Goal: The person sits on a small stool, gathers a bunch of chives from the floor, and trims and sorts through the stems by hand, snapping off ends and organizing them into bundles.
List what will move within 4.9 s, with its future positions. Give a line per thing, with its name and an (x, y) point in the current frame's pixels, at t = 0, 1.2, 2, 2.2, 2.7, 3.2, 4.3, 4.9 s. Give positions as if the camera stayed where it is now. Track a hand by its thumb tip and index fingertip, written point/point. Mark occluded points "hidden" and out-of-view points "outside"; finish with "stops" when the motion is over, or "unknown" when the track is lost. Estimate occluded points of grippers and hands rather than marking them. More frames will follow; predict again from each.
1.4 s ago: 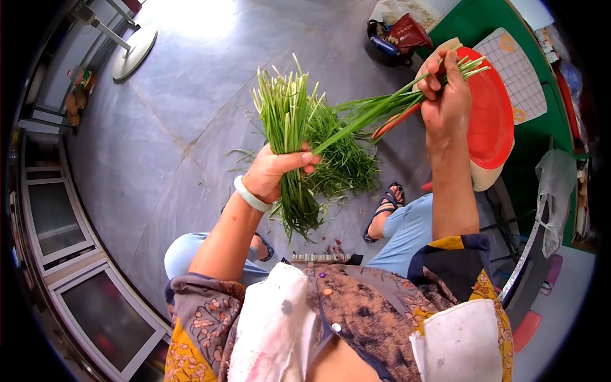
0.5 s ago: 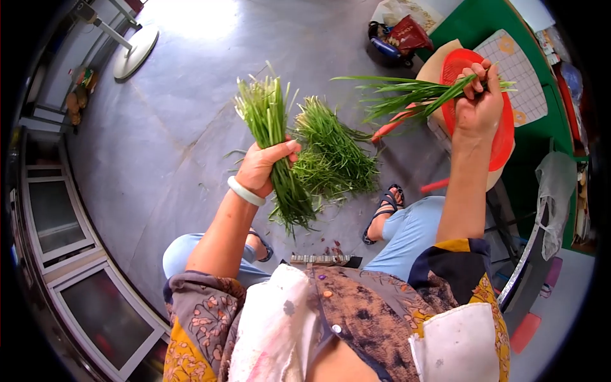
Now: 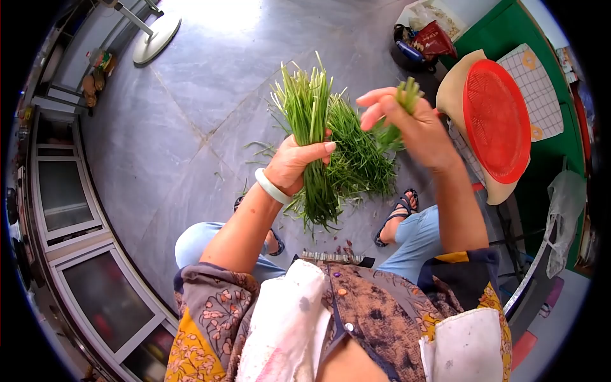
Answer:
large bunch of chives: (313, 143) (248, 143) (309, 141) (301, 140) (300, 140) (271, 137) (302, 148) (311, 144)
small bunch of chives: (399, 113) (464, 110) (372, 116) (357, 129) (393, 122) (377, 143) (360, 146) (375, 131)
left hand: (331, 145)/(330, 134) (257, 119)/(252, 124) (332, 141)/(327, 136) (325, 139)/(318, 134) (321, 142)/(320, 136) (293, 125)/(288, 124) (337, 160)/(340, 144) (331, 140)/(327, 133)
right hand: (385, 93)/(365, 104) (492, 70)/(485, 77) (350, 103)/(350, 109) (331, 131)/(330, 135) (398, 83)/(395, 85) (374, 130)/(368, 123) (333, 134)/(330, 145) (350, 125)/(336, 128)

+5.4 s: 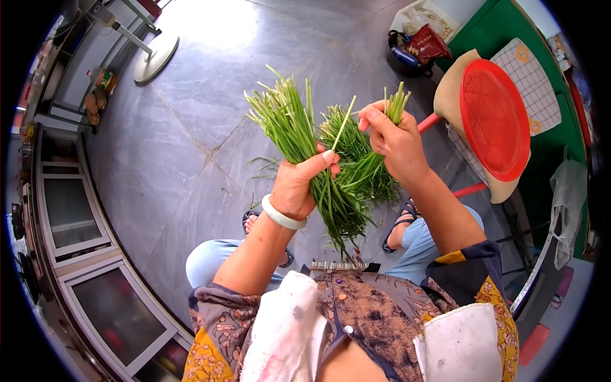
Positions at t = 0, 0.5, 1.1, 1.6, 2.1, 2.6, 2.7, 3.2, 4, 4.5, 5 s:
large bunch of chives: (309, 160) (306, 158) (314, 158) (314, 169) (320, 168) (312, 165) (312, 163) (315, 159) (320, 162) (330, 172) (272, 164)
small bunch of chives: (384, 134) (404, 131) (377, 148) (377, 155) (383, 153) (405, 133) (415, 130) (384, 138) (394, 131) (396, 127) (463, 107)
left hand: (328, 155)/(322, 147) (325, 152)/(317, 145) (340, 161)/(334, 152) (337, 170)/(335, 164) (345, 171)/(341, 164) (337, 166)/(333, 156) (331, 163)/(327, 153) (338, 161)/(331, 151) (341, 170)/(342, 157) (343, 193)/(352, 179) (262, 140)/(265, 131)
right hand: (372, 109)/(363, 116) (388, 111)/(387, 118) (351, 138)/(355, 143) (358, 155)/(363, 160) (362, 147)/(369, 157) (394, 101)/(393, 110) (405, 100)/(403, 107) (359, 131)/(358, 135) (388, 94)/(379, 116) (389, 96)/(386, 99) (486, 74)/(480, 79)

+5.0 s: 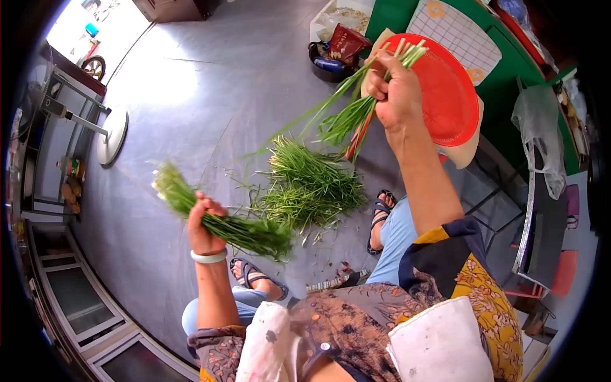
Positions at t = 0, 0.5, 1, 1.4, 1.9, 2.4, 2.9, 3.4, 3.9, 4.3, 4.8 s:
large bunch of chives: (216, 220) (226, 208) (242, 205) (242, 206) (243, 209) (240, 206) (240, 208) (240, 210) (253, 212) (256, 215) (250, 214)
small bunch of chives: (368, 100) (306, 156) (281, 176) (276, 180) (303, 152) (278, 176) (279, 176) (292, 172) (294, 169) (332, 129) (354, 108)
left hand: (201, 203)/(201, 193) (238, 197)/(237, 194) (258, 199)/(255, 194) (256, 199)/(256, 194) (257, 201)/(252, 197) (260, 199)/(256, 194) (257, 201)/(253, 197) (251, 199)/(250, 195) (266, 207)/(266, 199) (270, 212)/(270, 206) (264, 207)/(263, 203)
right hand: (380, 54)/(375, 63) (284, 127)/(286, 131) (257, 167)/(261, 171) (254, 185)/(258, 189) (283, 118)/(287, 131) (256, 182)/(261, 187) (262, 179)/(267, 184) (274, 178)/(287, 177) (280, 124)/(278, 133) (354, 64)/(346, 71) (388, 52)/(378, 59)

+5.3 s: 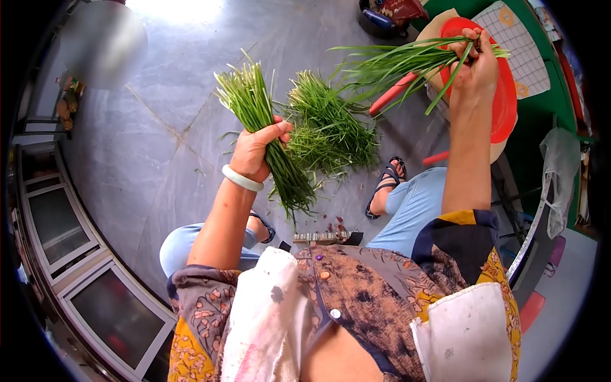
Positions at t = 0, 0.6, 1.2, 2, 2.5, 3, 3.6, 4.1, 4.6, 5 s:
large bunch of chives: (266, 137) (271, 120) (295, 117) (291, 125) (261, 131) (281, 131) (225, 134) (270, 126) (262, 126) (264, 129)
small bunch of chives: (425, 59) (442, 47) (401, 89) (383, 83) (433, 63) (357, 80) (425, 66) (335, 108) (324, 104) (364, 84)
left hand: (282, 124)/(280, 119) (295, 121)/(293, 112) (313, 124)/(330, 101) (310, 132)/(316, 122) (274, 122)/(279, 114) (297, 136)/(306, 126) (222, 105)/(224, 106) (295, 124)/(294, 117) (290, 123)/(285, 116) (289, 130)/(284, 120)
right hand: (484, 32)/(473, 32) (449, 14)/(423, 19) (392, 51)/(380, 67) (383, 34)/(377, 44) (441, 25)/(427, 28) (331, 66)/(325, 70) (420, 25)/(417, 37) (309, 84)/(310, 89) (301, 106)/(299, 85) (340, 64)/(341, 58)

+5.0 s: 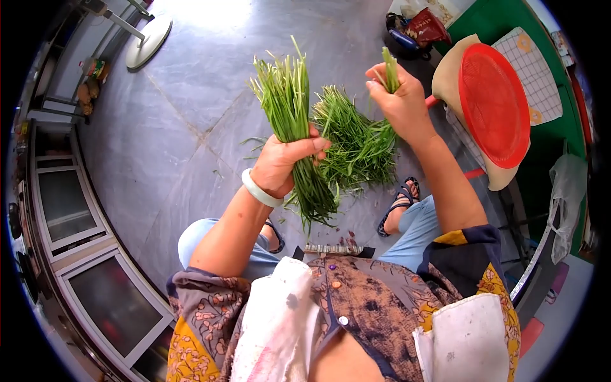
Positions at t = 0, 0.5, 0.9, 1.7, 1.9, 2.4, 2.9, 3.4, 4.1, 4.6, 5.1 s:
small bunch of chives: (391, 105) (351, 128) (352, 132) (368, 119) (383, 104) (353, 133) (362, 125) (352, 131) (350, 131) (351, 131) (379, 112)
right hand: (371, 84)/(372, 79) (325, 124)/(322, 131) (325, 129)/(320, 136) (344, 110)/(350, 113) (357, 97)/(359, 100) (330, 130)/(326, 136) (336, 119)/(338, 128) (328, 132)/(321, 138) (327, 133)/(320, 137) (328, 132)/(328, 137) (354, 103)/(349, 104)

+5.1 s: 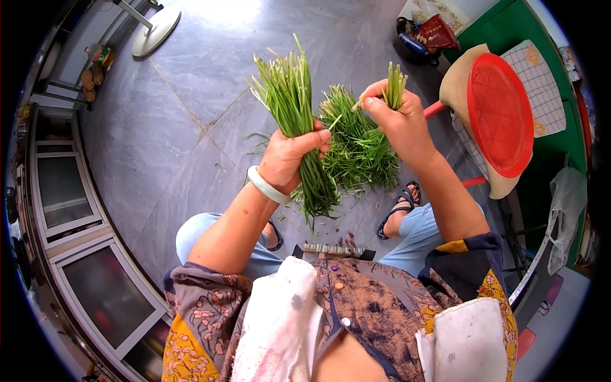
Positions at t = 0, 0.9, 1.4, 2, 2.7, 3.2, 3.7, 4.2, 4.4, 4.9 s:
large bunch of chives: (299, 134) (303, 133) (316, 140) (305, 140) (248, 118) (298, 128) (293, 131) (297, 132) stops
small bunch of chives: (391, 113) (364, 129) (372, 121) (375, 119) (413, 107) (361, 123) (390, 107) (364, 123) (363, 125) (366, 129)
left hand: (326, 133)/(321, 125) (326, 132)/(325, 124) (338, 146)/(339, 137) (320, 131)/(323, 122) (270, 106)/(267, 107) (328, 128)/(323, 123) (321, 130)/(314, 126) (324, 129)/(319, 126) (327, 131)/(323, 126) (326, 133)/(324, 129)
right hand: (368, 102)/(363, 104) (339, 127)/(331, 125) (354, 104)/(348, 113) (354, 106)/(361, 112) (390, 89)/(392, 99) (335, 119)/(340, 125) (366, 91)/(370, 99) (336, 115)/(334, 120) (334, 118)/(333, 125) (339, 124)/(334, 131)

